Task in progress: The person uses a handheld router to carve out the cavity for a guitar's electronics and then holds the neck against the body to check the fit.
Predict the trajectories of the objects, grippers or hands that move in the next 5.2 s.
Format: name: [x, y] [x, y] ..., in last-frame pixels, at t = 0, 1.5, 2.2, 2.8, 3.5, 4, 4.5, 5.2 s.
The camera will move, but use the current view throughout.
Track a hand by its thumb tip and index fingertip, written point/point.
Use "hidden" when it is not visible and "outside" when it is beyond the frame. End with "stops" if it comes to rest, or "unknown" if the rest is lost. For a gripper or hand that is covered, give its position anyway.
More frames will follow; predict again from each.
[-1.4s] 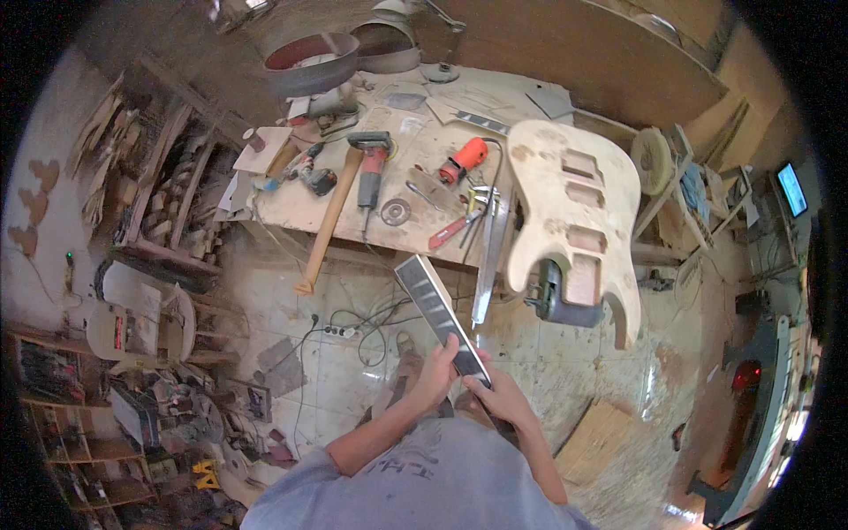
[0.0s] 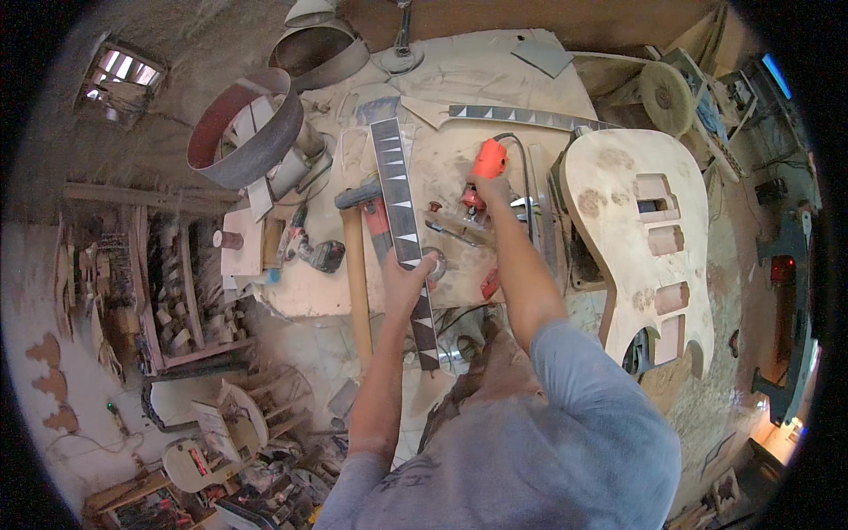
orange handheld router: [484, 174] [732, 466] [724, 312] [728, 320] [724, 300] [722, 281] [717, 280] [710, 280]
guitar neck with dark inlaid fretboard: [408, 252] [445, 269] [455, 325] stops
left hand: [431, 253]/[420, 253] [462, 229]/[443, 208] [630, 300]/[622, 244] [772, 318]/[774, 261] [711, 300]/[707, 235] [631, 274]/[631, 248] [630, 271]/[628, 244] [624, 272]/[623, 249]
right hand: [470, 173]/[486, 182] [713, 440]/[751, 411] [684, 306]/[723, 253] [679, 288]/[714, 232] [686, 294]/[716, 243] [693, 291]/[721, 240] [683, 292]/[717, 241] [678, 287]/[710, 241]

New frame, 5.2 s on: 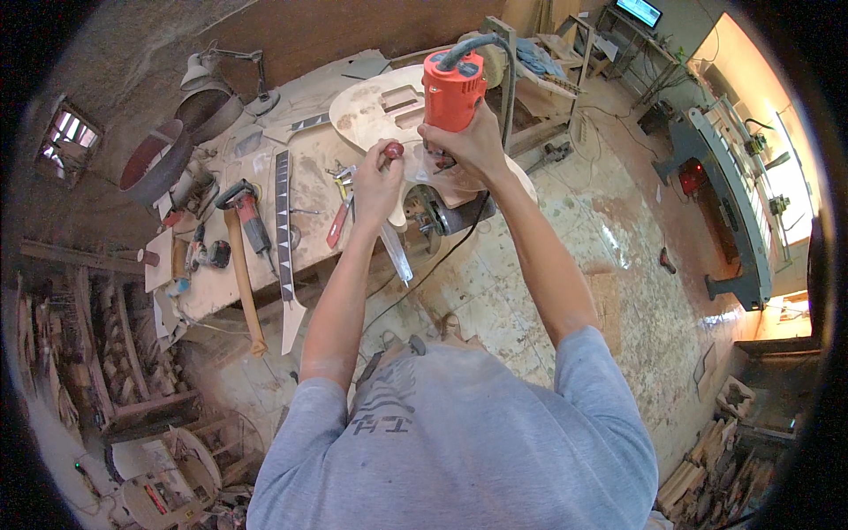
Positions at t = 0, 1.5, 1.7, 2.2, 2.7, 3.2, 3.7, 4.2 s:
orange handheld router: [450, 111] [446, 120] [438, 113] [444, 124] [433, 116] stops
right hand: [420, 129]/[446, 93] [412, 140]/[441, 103] [406, 132]/[436, 93] [411, 144]/[439, 109] [403, 133]/[431, 98] stops

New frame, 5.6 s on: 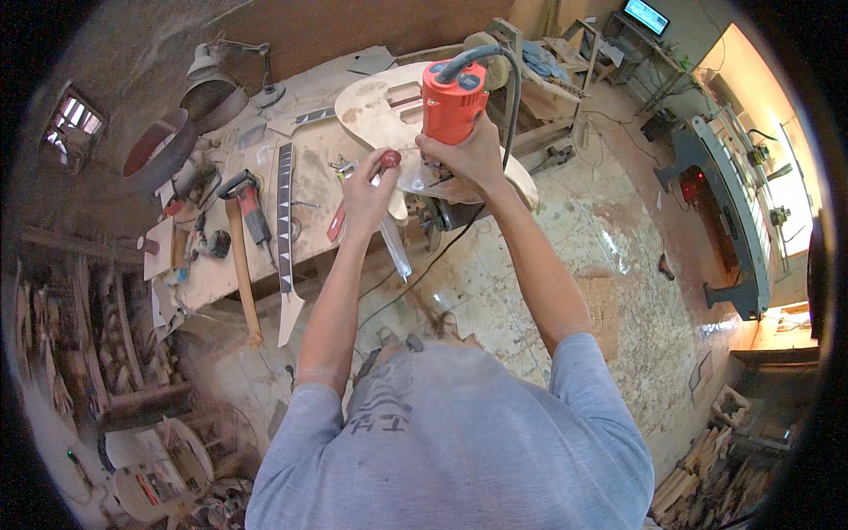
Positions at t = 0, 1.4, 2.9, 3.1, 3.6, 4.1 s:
orange handheld router: [449, 122] [450, 112] [667, 231] [622, 173] [462, 127] [455, 121]
left hand: [394, 167]/[387, 150] [398, 158]/[391, 144] [418, 194]/[430, 181] [390, 157]/[397, 149] [411, 165]/[405, 149] [407, 164]/[401, 146]
right hand: [417, 141]/[443, 106] [421, 130]/[445, 93] [656, 214]/[683, 203] [591, 160]/[628, 141] [435, 140]/[463, 107] [427, 137]/[457, 105]

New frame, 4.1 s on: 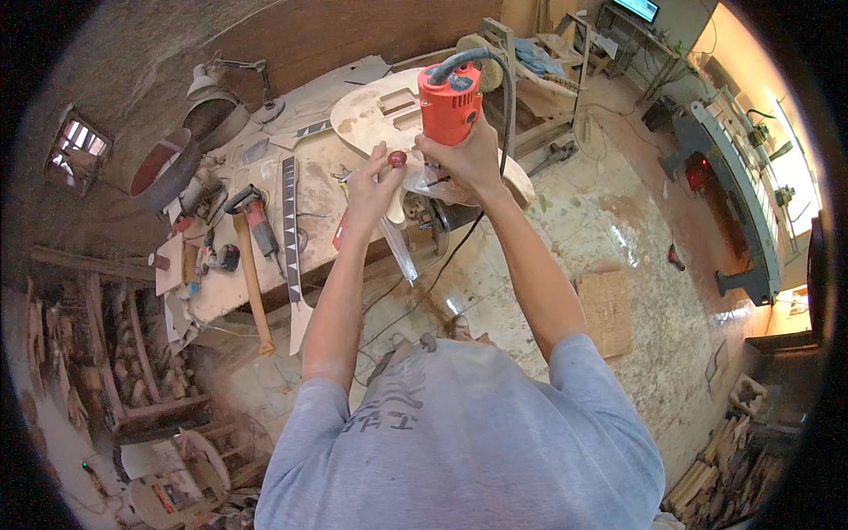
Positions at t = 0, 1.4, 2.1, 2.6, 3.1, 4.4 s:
orange handheld router: [447, 123] [576, 176] [635, 217] [468, 121] [461, 129] [462, 131]
left hand: [404, 169]/[397, 152] [382, 189]/[383, 180] [419, 197]/[420, 194] [407, 165]/[402, 149] stops
right hand: [418, 141]/[446, 107] [534, 180]/[570, 144] [611, 202]/[646, 187] [437, 134]/[470, 101] [420, 143]/[453, 113] [420, 143]/[448, 121]

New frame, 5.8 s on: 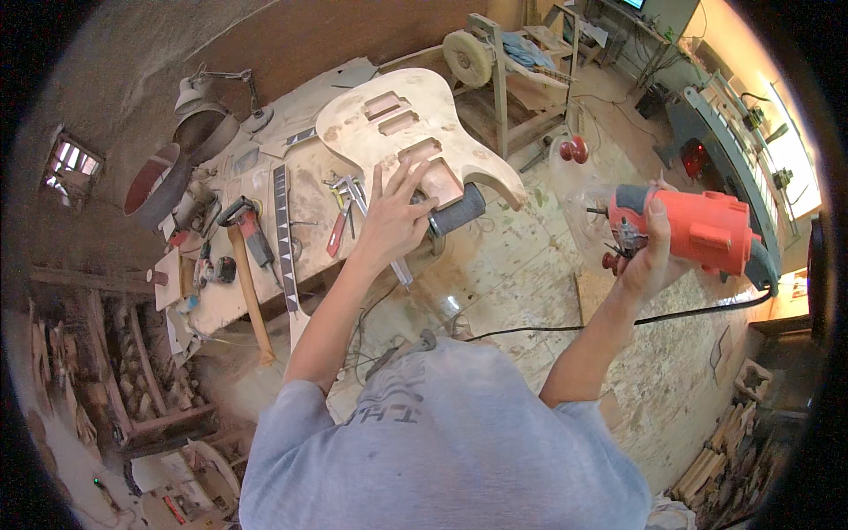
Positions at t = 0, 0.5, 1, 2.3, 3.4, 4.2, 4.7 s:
orange handheld router: [673, 224] [573, 153] [442, 133] [516, 81] [598, 135] [295, 205] [333, 187]
left hand: [421, 212]/[432, 196] [382, 179]/[387, 167] [397, 183]/[389, 162] [447, 71]/[442, 28] [236, 97]/[252, 64] [258, 332]/[259, 329] [314, 299]/[300, 298]
right hand: [653, 198]/[687, 189] [529, 151]/[568, 124] [408, 158]/[434, 118] [459, 96]/[500, 64] [553, 120]/[596, 88] [282, 220]/[291, 212] [318, 188]/[328, 188]

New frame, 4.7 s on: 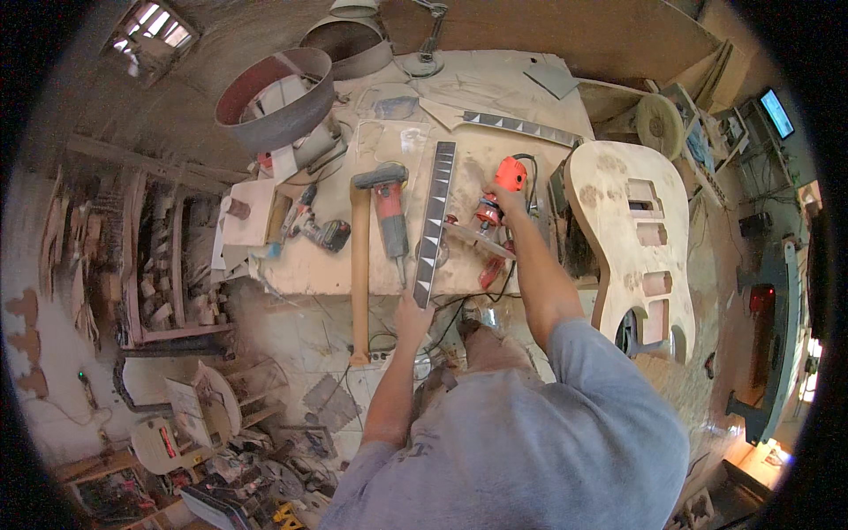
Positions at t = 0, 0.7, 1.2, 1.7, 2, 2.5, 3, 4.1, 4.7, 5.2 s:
guitar neck with dark inlaid fretboard: [429, 245] [422, 269] [548, 337] [671, 419] [675, 431] [664, 475] [661, 465] [666, 384] [664, 380] [660, 374]
left hand: [431, 304]/[412, 294] [406, 359]/[407, 338] [452, 378]/[484, 358] [624, 390]/[650, 360] [725, 444]/[758, 430] [659, 470]/[681, 463] [652, 456]/[675, 452] [657, 271]/[653, 275] [659, 282]/[658, 287] [659, 285]/[657, 289]
right hand: [486, 188]/[493, 190] [485, 182]/[488, 188] [563, 335]/[543, 298] [660, 399]/[659, 382] [664, 412]/[660, 405] [652, 431]/[658, 421] [645, 418]/[653, 406] [633, 383]/[663, 357] [629, 386]/[659, 355] [626, 390]/[655, 360]

